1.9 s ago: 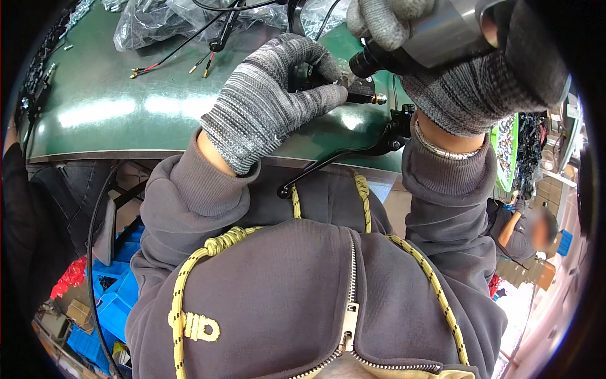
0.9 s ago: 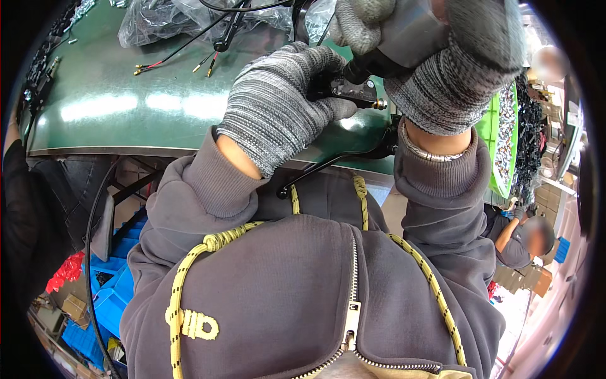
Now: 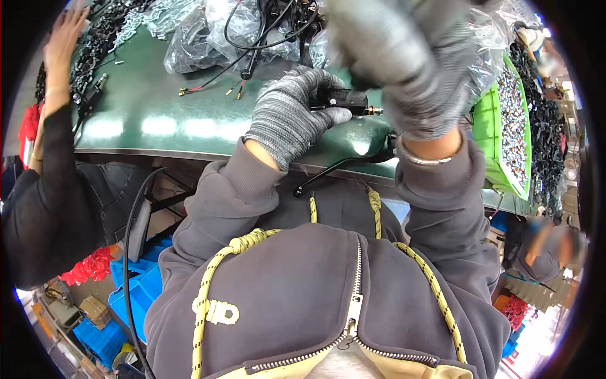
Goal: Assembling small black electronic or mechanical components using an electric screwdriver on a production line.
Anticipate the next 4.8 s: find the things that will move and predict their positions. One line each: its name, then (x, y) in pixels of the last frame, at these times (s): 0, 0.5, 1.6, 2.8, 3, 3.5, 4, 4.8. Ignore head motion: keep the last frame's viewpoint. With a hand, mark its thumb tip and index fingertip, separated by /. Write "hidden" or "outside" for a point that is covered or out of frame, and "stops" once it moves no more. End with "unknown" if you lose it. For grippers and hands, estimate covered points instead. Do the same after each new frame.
gray electric screwdriver: (398, 24) (528, 110) (511, 128) (460, 103) (453, 98) (452, 98) (443, 97) (440, 102)
black brake lever assembly: (336, 100) (276, 104) (149, 82) stops
black brake lever assembly: (391, 144) (391, 144) (372, 121) (378, 134) (371, 134) (370, 135) (370, 134) (376, 136)
left hand: (339, 118)/(327, 89) (266, 141)/(239, 88) (367, 144)/(371, 107) (371, 130)/(384, 125) stops

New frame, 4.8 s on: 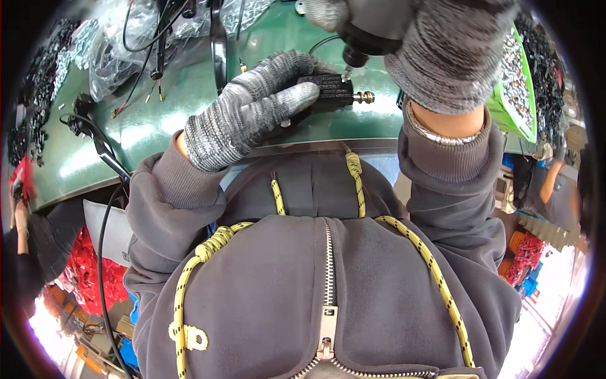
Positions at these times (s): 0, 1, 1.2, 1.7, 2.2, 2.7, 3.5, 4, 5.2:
gray electric screwdriver: (377, 21) outside outside outside (392, 14) (385, 2) (403, 5) (406, 7) (390, 19)
black brake lever assembly: (322, 93) (312, 92) (304, 91) (313, 90) (312, 90) (318, 100) (321, 96) (320, 95) (327, 90)
left hand: (312, 88)/(329, 77) (290, 94)/(309, 71) (290, 95)/(304, 70) (293, 86)/(315, 70) (306, 83)/(325, 76) (313, 130)/(323, 68) (327, 125)/(331, 72) (330, 123)/(330, 80) (332, 121)/(328, 72)

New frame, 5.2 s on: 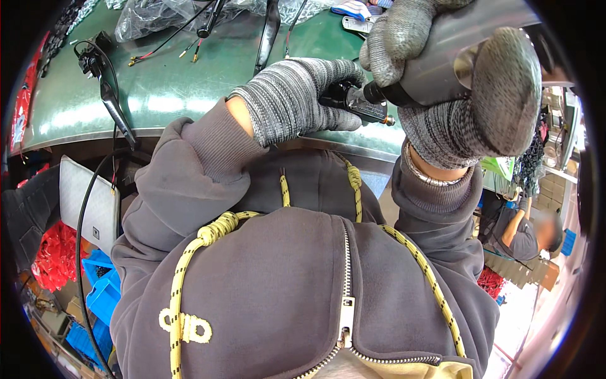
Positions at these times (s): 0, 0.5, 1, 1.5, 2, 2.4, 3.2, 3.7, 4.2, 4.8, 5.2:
gray electric screwdriver: (445, 62) (438, 38) (529, 72) (541, 116) (528, 70) (536, 83) hidden hidden hidden hidden hidden
black brake lever assembly: (352, 100) (350, 96) (347, 115) (77, 54) (82, 42) stops
black brake lever assembly: hidden hidden outside outside outside hidden (251, 34) (348, 111) (353, 89) (331, 84) (335, 87)
black rubber gasket: hidden hidden hidden (412, 121) (412, 121) (412, 121) (410, 121) (419, 114) (376, 89) (366, 89) (383, 89)
left hand: (354, 128)/(358, 84) (350, 120)/(350, 75) (345, 156)/(354, 82) (71, 51)/(52, 53) outside unknown
right hand: (506, 88)/(459, 20) (486, 62)/outside (537, 71)/(513, 31) (526, 117)/(514, 76) (493, 72)/(497, 52) (502, 81)/(507, 61) (411, 131)/(414, 106) (412, 116)/(412, 102) (355, 92)/(360, 81) (352, 95)/(355, 72) (364, 90)/(368, 69)

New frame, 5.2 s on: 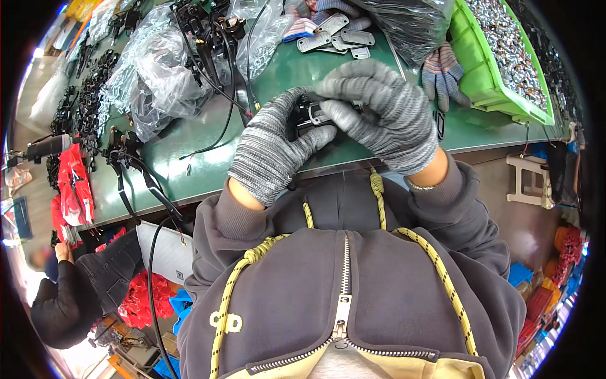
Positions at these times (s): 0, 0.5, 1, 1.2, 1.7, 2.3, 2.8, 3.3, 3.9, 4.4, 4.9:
black brake lever assembly: (232, 28) (232, 28) (232, 28) (232, 28) (232, 28) (232, 28) (232, 28) (227, 31) (223, 49) (239, 83) (233, 77)
black rubber gasket: (439, 124) (439, 124) hidden hidden hidden hidden hidden hidden (439, 123) (443, 117) (411, 60)
black cover plate: hidden hidden (352, 32) (349, 34) (356, 79) (334, 109) stops
left hand: (331, 133)/(308, 98) (331, 139)/(309, 94) (326, 138)/(320, 94) (326, 138)/(319, 96) (331, 136)/(320, 101) (331, 134)/(313, 93) (323, 141)/(307, 96) (220, 26)/(194, 19) (228, 62)/(210, 40) (259, 107)/(237, 66) (243, 102)/(222, 74)
right hand: (324, 115)/(320, 93) (328, 132)/(326, 112) (364, 43)/(352, 27) (362, 37)/(355, 20) (365, 79)/(350, 56) (339, 101)/(332, 89) (336, 121)/(330, 99) (357, 59)/(350, 44) (437, 109)/(442, 84) (441, 121)/(440, 96) (408, 64)/(395, 41)

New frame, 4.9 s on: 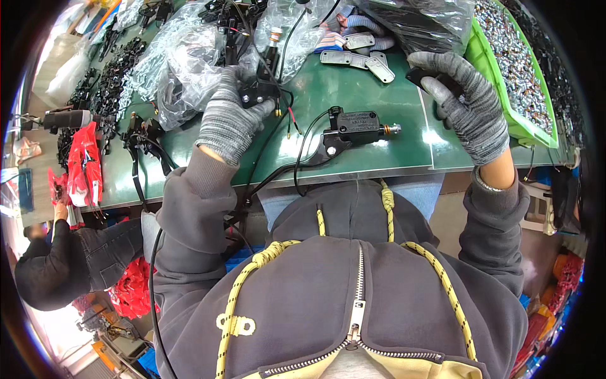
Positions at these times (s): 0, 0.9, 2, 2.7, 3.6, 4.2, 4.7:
black brake lever assembly: (262, 81) (292, 92) (322, 80) stops
black brake lever assembly: hidden hidden (235, 5) (235, 5) (226, 23) (148, 18) (280, 33)
black rubber gasket: (428, 80) (306, 76) (325, 74) stops
left hand: (269, 105)/(250, 76) (298, 109)/(277, 85) (207, 62)/(223, 63) (321, 88)/(319, 58) (236, 14)/(219, 12) (87, 72)/(105, 82) (172, 119)/(200, 101)
right hand: (424, 84)/(414, 61) (305, 70)/(302, 67) outside outside outside unknown

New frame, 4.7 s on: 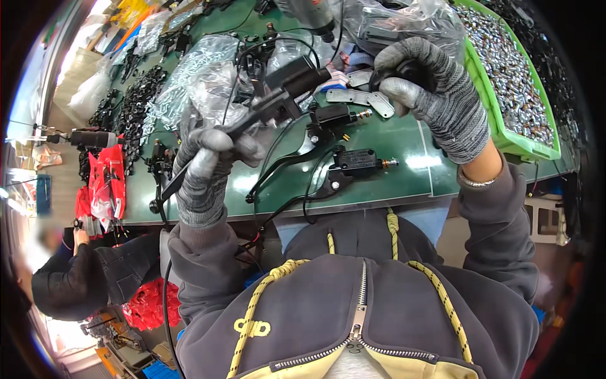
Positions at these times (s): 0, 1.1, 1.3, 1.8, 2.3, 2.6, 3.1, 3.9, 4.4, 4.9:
black brake lever assembly: (289, 83) (352, 123) (384, 133) (423, 113) (389, 117) (394, 124) (396, 125) (392, 125) (392, 125) hidden
black brake lever assembly: (251, 57) (251, 57) (251, 57) (251, 57) (251, 57) (251, 57) (251, 57) (245, 60) (189, 57) (309, 113)
black rubber gasket: (393, 76) (364, 113) (393, 124) (433, 110) (396, 114) (401, 121) (404, 121) (401, 120) (401, 120) hidden
black rubber gasket: hidden hidden hidden hidden hidden hidden hidden hidden (403, 86) (330, 105)
left hand: (199, 157)/(223, 142) (308, 236)/(320, 214) (331, 220)/(337, 185) (279, 155)/(285, 134) (322, 188)/(317, 154) (326, 191)/(320, 154) (313, 180)/(304, 146) (236, 79)/(225, 63) (187, 119)/(205, 99) (264, 166)/(270, 159)
right hand: (384, 86)/(377, 65) (393, 108)/(375, 67) (392, 159)/(378, 102) (420, 133)/(426, 100) (390, 133)/(396, 107) (396, 141)/(406, 113) (406, 143)/(413, 110) (458, 123)/(451, 106) (403, 102)/(398, 75) (332, 107)/(330, 89)

